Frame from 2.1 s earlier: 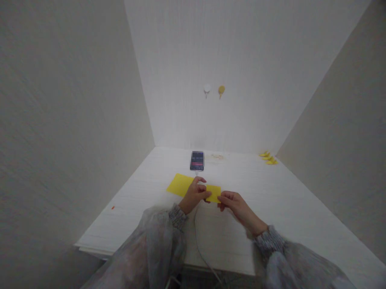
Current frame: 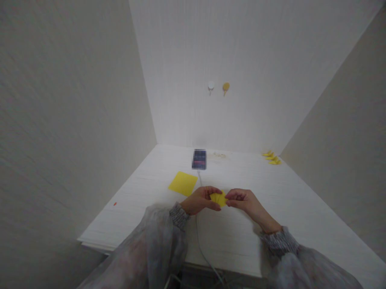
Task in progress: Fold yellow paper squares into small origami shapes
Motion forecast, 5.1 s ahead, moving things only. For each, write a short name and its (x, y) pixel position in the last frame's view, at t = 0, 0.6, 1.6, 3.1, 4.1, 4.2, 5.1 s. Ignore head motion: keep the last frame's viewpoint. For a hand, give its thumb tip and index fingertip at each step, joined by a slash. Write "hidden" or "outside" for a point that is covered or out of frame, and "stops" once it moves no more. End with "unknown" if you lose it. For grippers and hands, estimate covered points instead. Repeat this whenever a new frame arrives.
folded yellow paper: (219, 200) (222, 203) (222, 203) (230, 195) (224, 205) (225, 205) (218, 196)
left hand: (220, 210)/(222, 194) (222, 217)/(221, 195) (221, 206)/(216, 193) (220, 209)/(217, 193) (222, 206)/(221, 208) (222, 208)/(223, 208) (216, 195)/(212, 190)
right hand: (226, 203)/(226, 199) (224, 194)/(227, 193) (220, 198)/(224, 195) (230, 190)/(232, 188) (220, 196)/(220, 195) (221, 196)/(221, 195) (221, 199)/(216, 190)

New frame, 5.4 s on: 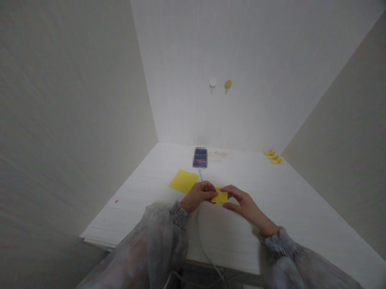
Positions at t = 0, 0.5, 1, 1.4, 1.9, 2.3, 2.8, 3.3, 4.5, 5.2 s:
left hand: (218, 194)/(215, 191) (219, 197)/(220, 193) (220, 201)/(221, 192) (220, 202)/(221, 192) (221, 201)/(221, 194) (221, 202)/(221, 194) (222, 204)/(221, 196) (222, 204)/(218, 195) (220, 196)/(214, 192) (217, 195)/(212, 192)
right hand: (224, 205)/(221, 191) (227, 200)/(224, 198) (227, 194)/(225, 196) (226, 191)/(225, 194) (225, 190)/(226, 196) (224, 191)/(226, 197) (224, 191)/(227, 197) (224, 191)/(228, 196) (223, 191)/(223, 197) (223, 194)/(225, 191)

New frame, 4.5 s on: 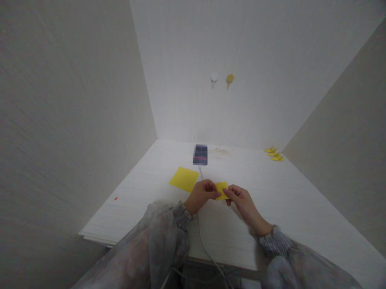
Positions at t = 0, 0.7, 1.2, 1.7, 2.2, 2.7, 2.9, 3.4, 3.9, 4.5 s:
folded yellow paper: (221, 191) (220, 190) (220, 189) (222, 191) (223, 193) (225, 198) (226, 198) (227, 198) (224, 198) (223, 192)
left hand: (222, 194)/(216, 190) (219, 193)/(214, 190) (218, 192)/(215, 191) (219, 193)/(217, 192) (222, 197)/(217, 192) (224, 202)/(216, 191) (224, 203)/(216, 191) (225, 204)/(215, 190) (226, 201)/(215, 189) (224, 195)/(214, 185)
right hand: (225, 189)/(225, 195) (225, 192)/(227, 189) (224, 191)/(226, 191) (225, 191)/(229, 192) (226, 192)/(228, 182) (224, 192)/(227, 185) (225, 192)/(228, 185) (227, 191)/(231, 184) (224, 192)/(229, 185) (223, 194)/(226, 182)

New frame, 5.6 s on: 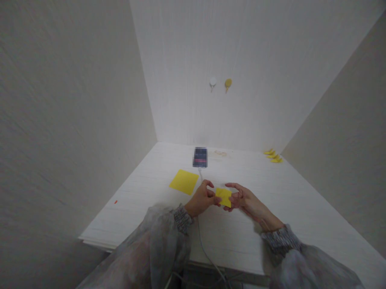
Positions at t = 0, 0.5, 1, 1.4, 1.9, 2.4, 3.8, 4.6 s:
folded yellow paper: (223, 197) (226, 201) (221, 192) (221, 190) (221, 198) (221, 200) (221, 205) (220, 205)
right hand: (230, 197)/(226, 186) (224, 194)/(224, 193) (227, 187)/(223, 193) (226, 191)/(226, 195) (225, 197)/(226, 202) (223, 195)/(224, 197) (226, 198)/(224, 198) (223, 196)/(221, 201)

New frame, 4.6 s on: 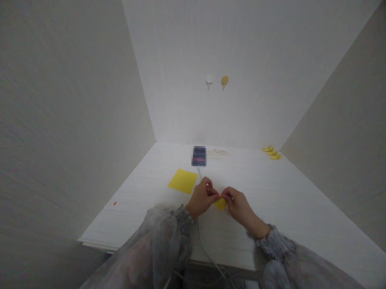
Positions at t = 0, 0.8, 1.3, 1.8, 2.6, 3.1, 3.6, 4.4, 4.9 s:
left hand: (221, 197)/(212, 187) (221, 199)/(212, 188) (221, 199)/(213, 189) (222, 199)/(212, 187) (221, 199)/(215, 186) (223, 203)/(216, 188) (220, 197)/(213, 185) (221, 196)/(218, 194) (216, 195)/(220, 191)
right hand: (223, 195)/(222, 199) (221, 196)/(221, 202) (221, 197)/(222, 203) (222, 195)/(223, 202) (222, 196)/(221, 192) (225, 192)/(223, 197) (224, 190)/(223, 194) (226, 199)/(227, 197) (226, 203)/(224, 202)

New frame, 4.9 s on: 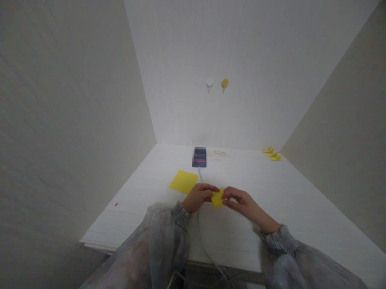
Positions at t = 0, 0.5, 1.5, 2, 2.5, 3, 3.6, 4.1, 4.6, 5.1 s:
left hand: (215, 194)/(219, 191) (214, 197)/(219, 195) (221, 207)/(222, 197) (221, 211)/(222, 197) (219, 206)/(220, 190) (221, 200)/(217, 190) (221, 201)/(218, 192) (220, 200)/(218, 190) (222, 203)/(224, 193) (216, 185)/(222, 192)
right hand: (224, 202)/(222, 201) (223, 205)/(219, 207) (225, 204)/(223, 208) (225, 205)/(223, 207) (223, 202)/(222, 204) (223, 198)/(221, 200) (222, 198)/(219, 196) (221, 192)/(220, 195) stops

